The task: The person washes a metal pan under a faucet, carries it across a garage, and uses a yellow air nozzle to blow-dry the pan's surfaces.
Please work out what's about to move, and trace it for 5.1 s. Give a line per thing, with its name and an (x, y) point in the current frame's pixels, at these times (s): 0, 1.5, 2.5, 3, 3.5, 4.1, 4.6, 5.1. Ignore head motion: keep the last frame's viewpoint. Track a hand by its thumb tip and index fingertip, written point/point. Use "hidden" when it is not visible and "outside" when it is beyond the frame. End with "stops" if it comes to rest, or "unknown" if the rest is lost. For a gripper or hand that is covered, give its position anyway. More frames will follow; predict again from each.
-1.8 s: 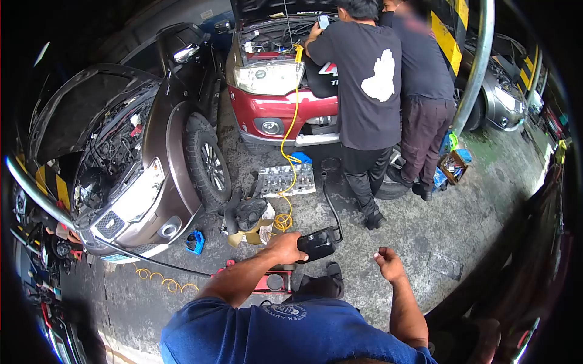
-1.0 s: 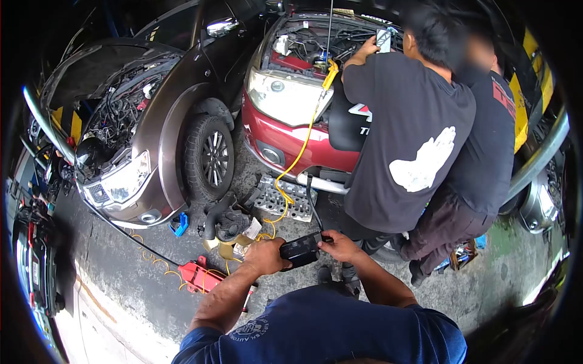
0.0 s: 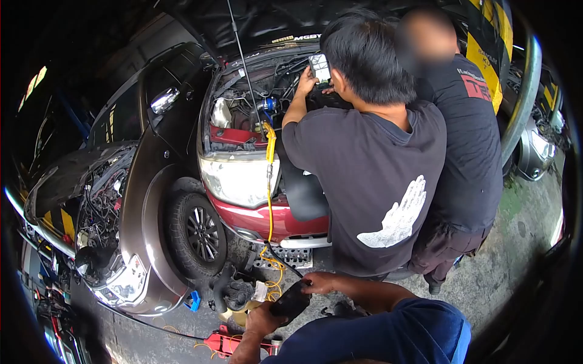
black metal oil pan: (291, 301) (276, 323) (246, 325) (235, 326) (231, 340) (242, 342) (239, 342) (234, 345)
yellow air nozzle with coiled hose: (271, 141) (269, 136) (246, 294) (251, 316) (247, 307) (254, 305) (256, 307) (250, 311)
left hand: (287, 320)/(273, 307) (279, 339)/(263, 334) (249, 335)/(236, 331) (243, 339)/(231, 333) (246, 356)/(236, 351) (247, 357)/(241, 356) stops
right hand: (301, 293)/(302, 285) (262, 144)/(275, 142) (255, 300)/(244, 298) (257, 324)/(253, 319) (248, 317)/(250, 310) (257, 318)/(255, 308) (258, 317)/(259, 310) (251, 319)/(254, 312)

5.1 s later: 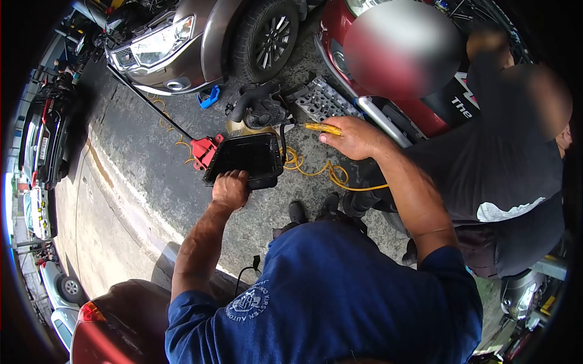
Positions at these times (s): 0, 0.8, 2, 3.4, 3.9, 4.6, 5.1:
black metal oil pan: (246, 159) (249, 158) (296, 157) (226, 141) (255, 151) (215, 106) (213, 117)
yellow air nozzle with coiled hose: (325, 128) (318, 126) (347, 108) (213, 119) (251, 147) (218, 164) (234, 153)
left hand: (248, 189)/(244, 178) (246, 189)/(244, 180) (277, 182)/(272, 165) (195, 140)/(216, 146) (232, 155)/(249, 151) (200, 134)/(193, 114) (196, 146)/(191, 127)
right hand: (321, 138)/(325, 134) (316, 141)/(312, 125) (338, 115)/(342, 98) (211, 134)/(210, 109) (251, 167)/(251, 141) (222, 178)/(218, 164) (234, 163)/(235, 154)

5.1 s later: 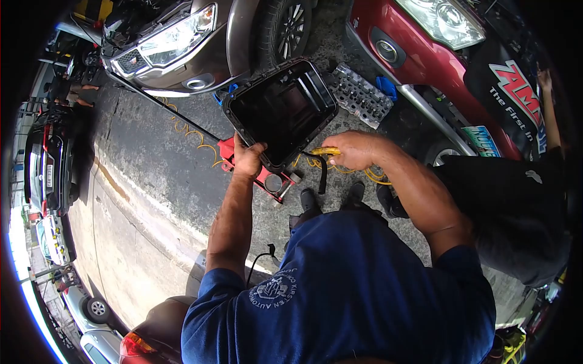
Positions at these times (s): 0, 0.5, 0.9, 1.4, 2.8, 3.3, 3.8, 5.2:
black metal oil pan: (280, 111) (283, 115) (276, 116) (272, 131) (238, 91) (238, 92) (234, 98) (254, 90)
yellow air nozzle with coiled hose: (326, 151) (322, 151) (320, 154) (320, 152) (251, 72) (293, 41) (246, 76) (291, 43)
left hand: (263, 146)/(251, 124) (265, 150)/(255, 127) (262, 152)/(248, 130) (256, 153)/(229, 128) (224, 120)/(215, 115) (214, 137)/(206, 133) (213, 133)/(207, 126) (222, 132)/(201, 108)
right hand: (330, 164)/(324, 152) (334, 162)/(329, 154) (328, 164)/(319, 155) (326, 161)/(321, 153) (258, 87)/(254, 75) (294, 50)/(297, 43) (253, 93)/(238, 75) (299, 59)/(289, 46)

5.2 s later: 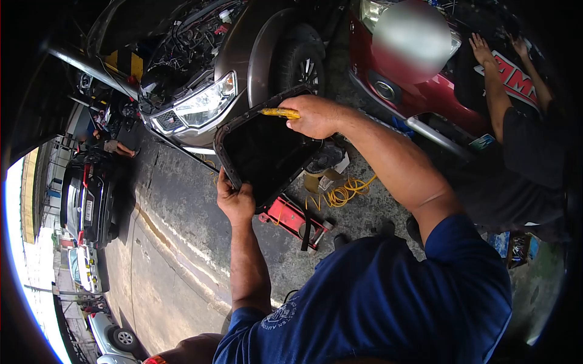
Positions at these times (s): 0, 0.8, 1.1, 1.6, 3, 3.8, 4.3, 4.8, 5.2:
yellow air nozzle with coiled hose: (281, 113) (285, 109) (284, 105) (259, 176) (278, 204) (269, 154) (292, 172) (309, 130) (293, 156)
left hand: (244, 183)/(228, 166) (244, 185)/(236, 173) (244, 189)/(237, 178) (246, 185)/(239, 175) (243, 192)/(229, 180) (253, 194)/(246, 184) (260, 191)/(255, 191) (258, 192)/(251, 194) (260, 185)/(254, 185)
right hand: (288, 125)/(281, 115) (292, 122)/(285, 111) (290, 116)/(285, 108) (276, 180)/(265, 173) (292, 209)/(282, 203) (283, 165)/(280, 153) (297, 186)/(294, 170) (306, 141)/(310, 130) (303, 167)/(298, 155)

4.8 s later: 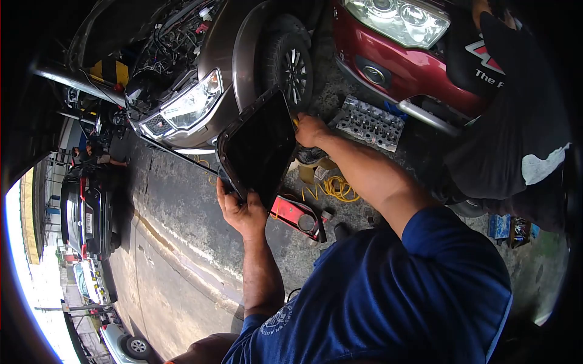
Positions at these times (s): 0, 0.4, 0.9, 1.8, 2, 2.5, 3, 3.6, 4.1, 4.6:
black metal oil pan: (257, 150) (259, 145) (261, 144) (287, 138) (298, 142) (306, 177) (305, 168) (308, 167) (305, 185) (291, 210)
yellow air nozzle with coiled hose: (297, 122) (282, 151) (307, 130) (332, 144) (326, 157) (329, 152) (316, 155) (337, 180) (344, 200) (447, 211)
left hand: (249, 192)/(241, 195) (250, 185)/(244, 186) (246, 184)/(240, 181) (258, 170)/(248, 151) (263, 159)/(262, 144) (286, 164)/(285, 160) (286, 165)/(288, 157) (290, 168)/(295, 163) (286, 187)/(285, 185) (269, 213)/(269, 211)
right hand: (295, 133)/(299, 122) (293, 162)/(288, 149) (312, 144)/(312, 131) (340, 157)/(334, 146) (337, 174)/(326, 166) (330, 168)/(328, 159) (321, 168)/(318, 159) (340, 193)/(341, 184) (348, 212)/(344, 198) (443, 204)/(447, 201)

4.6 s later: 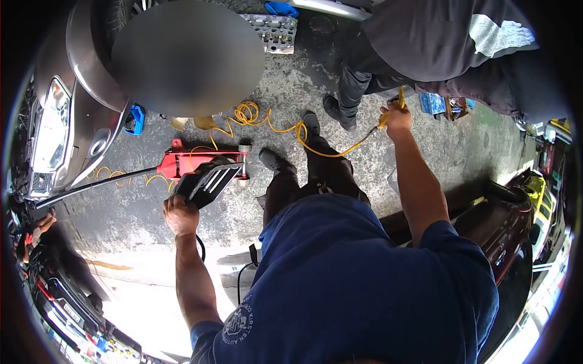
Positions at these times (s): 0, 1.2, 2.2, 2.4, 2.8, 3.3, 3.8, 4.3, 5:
black metal oil pan: (207, 183) (207, 177) (241, 100) (243, 103) (240, 115) (254, 103) (269, 87) (242, 103) (214, 154)
yellow air nozzle with coiled hose: (394, 109) (373, 95) (281, 83) (282, 88) (271, 110) (286, 95) (310, 103) (316, 97) (289, 92)
left hand: (185, 203)/(184, 201) (192, 199)/(190, 198) (232, 117)/(226, 113) (237, 126)/(231, 123) (230, 152)/(229, 153) (222, 147)/(241, 140) (219, 104)/(233, 85) (194, 99)/(212, 100) (192, 142)/(193, 155)
right hand: (387, 103)/(390, 98) (371, 85)/(370, 85) (278, 55)/(276, 65) (270, 69)/(270, 78) (252, 105)/(258, 108) (270, 93)/(275, 87) (302, 95)/(305, 91) (305, 97)/(309, 92) (294, 109)/(285, 104)

